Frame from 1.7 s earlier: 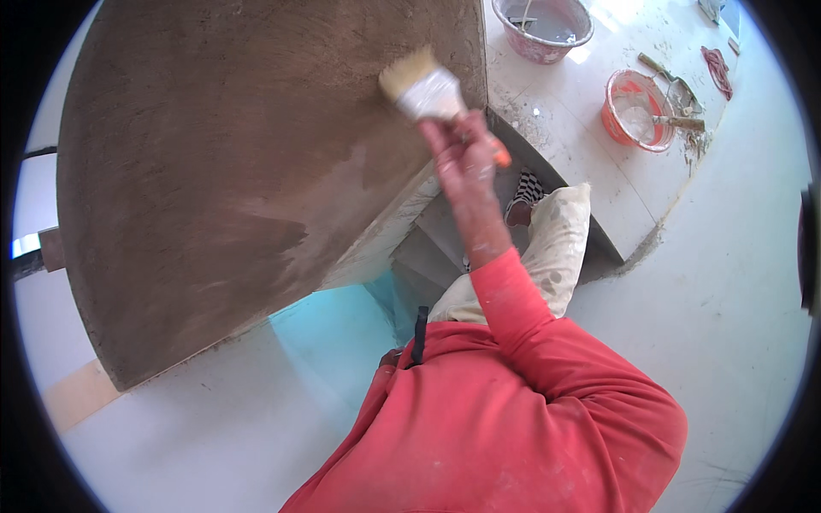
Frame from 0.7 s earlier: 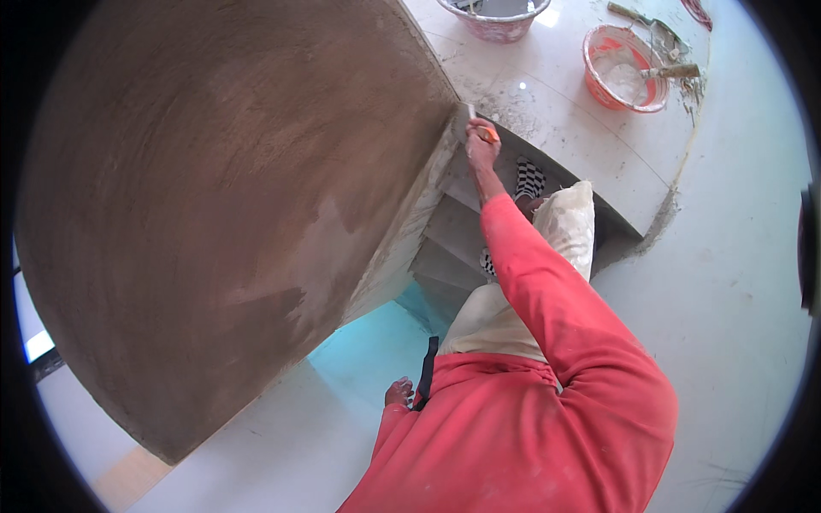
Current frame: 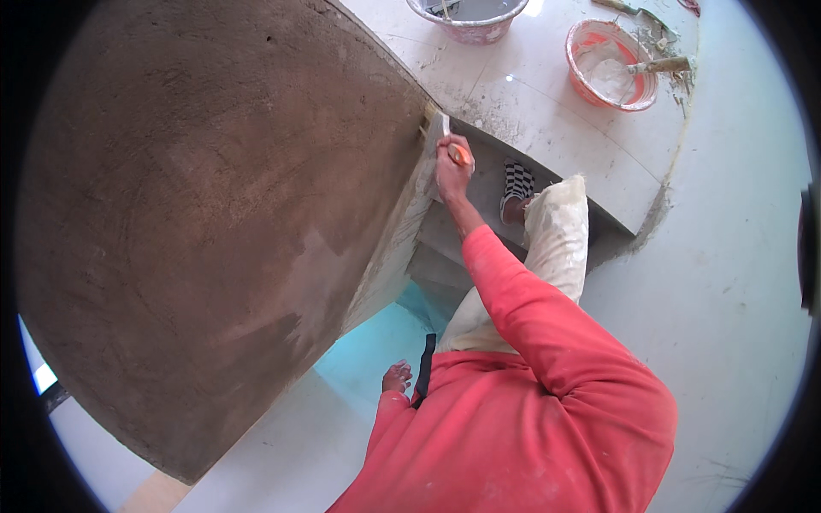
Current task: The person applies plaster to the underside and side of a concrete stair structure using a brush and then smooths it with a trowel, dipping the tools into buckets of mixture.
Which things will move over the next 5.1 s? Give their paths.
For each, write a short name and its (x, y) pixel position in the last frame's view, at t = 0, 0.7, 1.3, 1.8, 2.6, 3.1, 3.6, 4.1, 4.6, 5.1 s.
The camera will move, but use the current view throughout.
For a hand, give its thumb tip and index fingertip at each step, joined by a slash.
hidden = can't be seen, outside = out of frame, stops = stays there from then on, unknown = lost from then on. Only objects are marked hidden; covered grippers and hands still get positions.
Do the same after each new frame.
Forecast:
wide paintbrush with orange-tipped handle: (448, 136) (456, 146) (465, 118) outside outside (398, 266) (248, 345) (374, 255) (369, 292) (382, 322)
left hand: (408, 367)/(404, 362) (408, 375)/(404, 371) (415, 354)/(413, 348) (427, 364)/(424, 360) (441, 356)/(437, 353) (438, 339)/(438, 335) (481, 347)/(480, 345) (457, 341)/(459, 337) (469, 331)/(466, 330) (464, 355)/(469, 347)
right hand: (438, 143)/(439, 141) (450, 150)/(451, 149) (468, 143)/(474, 144) outside outside (430, 271)/(419, 276) (295, 364)/(287, 372) (401, 264)/(389, 270) (410, 308)/(389, 302) (391, 323)/(391, 316)

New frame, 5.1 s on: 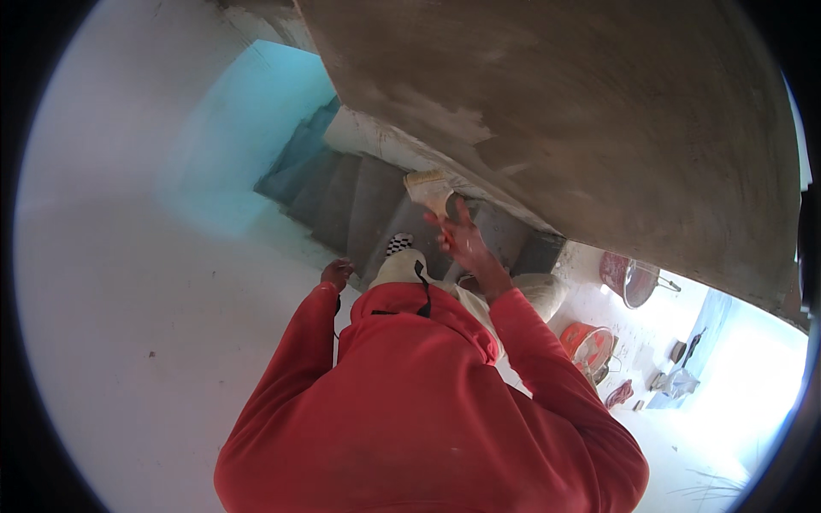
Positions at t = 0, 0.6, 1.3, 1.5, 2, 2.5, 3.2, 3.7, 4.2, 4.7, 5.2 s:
wide paintbrush with orange-tipped handle: (437, 203) (474, 179) (414, 169) (409, 143) (410, 141) (502, 213) (464, 193) (384, 146) (595, 281) (638, 268) (671, 273)
left hand: (341, 259)/(347, 260) (336, 270)/(338, 266) (332, 270)/(337, 265) (323, 280)/(326, 276) (315, 274)/(323, 273) (307, 261)/(313, 261) (335, 245)/(337, 249) (324, 249)/(329, 252) (396, 95)/(341, 54) (478, 86)/(410, 16) (462, 114)/(421, 41)
right hand: (446, 218)/(443, 211) (464, 218)/(462, 211) (410, 176)/(409, 176) (392, 142)/(391, 141) (408, 161)/(410, 169) (490, 213)/(485, 216) (455, 214)/(445, 218) (390, 188)/(385, 195) (579, 281)/(569, 282) (606, 281)/(621, 272) (631, 288)/(655, 284)

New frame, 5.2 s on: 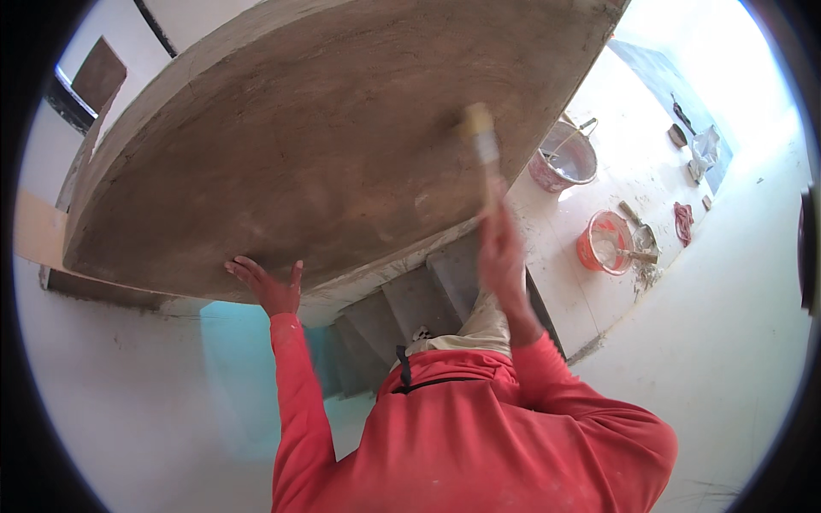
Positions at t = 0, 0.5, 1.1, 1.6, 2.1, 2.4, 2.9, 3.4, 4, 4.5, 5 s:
wide paintbrush with orange-tipped handle: (489, 164) (467, 227) (581, 168) (579, 160) (574, 164) (564, 166) (557, 173) (560, 162) stops
left hand: (299, 261)/(237, 257) (300, 290)/(257, 279) (371, 358)/(374, 367) (374, 358)/(379, 367) (372, 359)/(380, 366) (375, 359)/(381, 363) (384, 344)/(389, 349) (394, 350)/(393, 351) (393, 354)/(385, 352) (424, 307)/(414, 306) (440, 272)/(427, 270)
right hand: (488, 212)/(503, 181) (470, 262)/(479, 244) (581, 180)/(586, 178) (582, 173)/(582, 169) (577, 173)/(576, 172) (566, 169)/(566, 172) (563, 178)/(562, 177) (591, 164)/(597, 159) (621, 263)/(641, 269) (614, 251)/(615, 246) (656, 261)/(650, 261)

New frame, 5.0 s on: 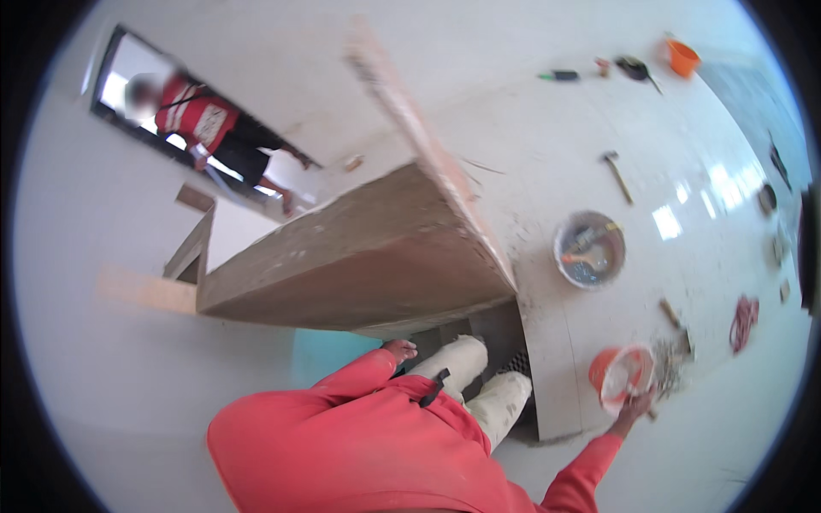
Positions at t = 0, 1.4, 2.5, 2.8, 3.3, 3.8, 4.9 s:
left hand: (417, 354)/(415, 347) (501, 359)/(491, 355) (526, 298)/(532, 319) (549, 272)/(554, 297) (577, 175)/(575, 210) (489, 163)/(488, 181) (421, 238)/(406, 250)
right hand: (652, 388)/(653, 383) (587, 400)/(587, 400) (690, 238)/(688, 244) (689, 194)/(689, 201) (662, 105)/(661, 109) (572, 89)/(587, 94) (532, 59)/(539, 62)

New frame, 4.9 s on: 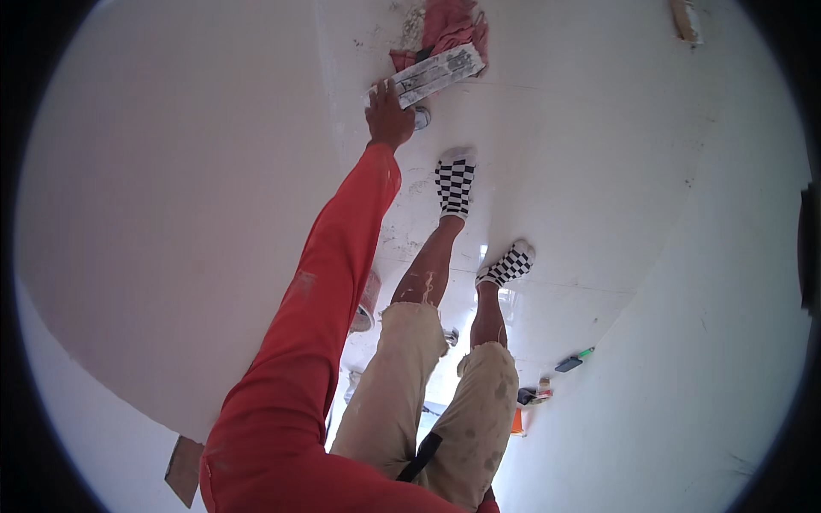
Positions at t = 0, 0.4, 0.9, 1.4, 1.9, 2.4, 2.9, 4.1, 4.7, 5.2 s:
wide paintbrush with orange-tipped handle: (341, 301) (341, 301) (341, 301) (341, 301) (341, 301) (341, 301) (344, 304) (335, 345) (330, 316) (333, 289)
rectangular steel plastering trowel: (434, 76) (417, 67) (399, 360) (359, 465) (367, 442) (354, 420) (373, 380) (366, 333) (367, 338) (361, 359)
left hand: (411, 109)/(389, 79) (410, 110)/(395, 94) (377, 370)/(405, 337) (368, 475)/(362, 460) (371, 450)/(373, 441) (356, 429)/(355, 424) (370, 395)/(371, 389) (356, 338)/(361, 327) (355, 341)/(364, 336) (354, 362)/(353, 355)
right hand: (492, 435)/(487, 432) (510, 426)/(504, 423) (579, 411)/(580, 399) (566, 402)/(570, 389) (359, 403)/(362, 392) (308, 362)/(311, 353) (345, 303)/(354, 292) (341, 334)/(339, 332) (336, 310)/(335, 307) (341, 287)/(337, 280)

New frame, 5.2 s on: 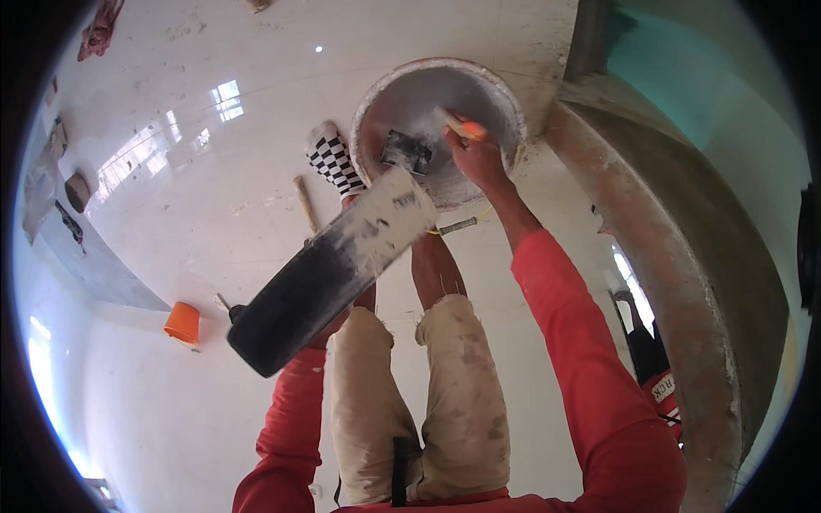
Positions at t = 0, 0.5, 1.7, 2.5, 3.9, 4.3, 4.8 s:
wide paintbrush with orange-tipped handle: (457, 126) (422, 225) (433, 224) (414, 240) (459, 140) (481, 122) (481, 122)
rectangular steel plastering trowel: (336, 269) (366, 244) (371, 268) (361, 256) (346, 247) (390, 276) (581, 306)
left hand: (352, 284)/(346, 258) (374, 238)/(363, 217) (350, 243)/(366, 227) (342, 234)/(350, 208) (341, 249)/(353, 240) (446, 307)/(434, 274) (458, 492)/(452, 437)
right hand: (451, 134)/(454, 114) (429, 231)/(419, 197) (425, 239)/(419, 214) (426, 245)/(424, 207) (454, 152)/(462, 125) (439, 304)/(446, 274) (453, 399)/(474, 363)

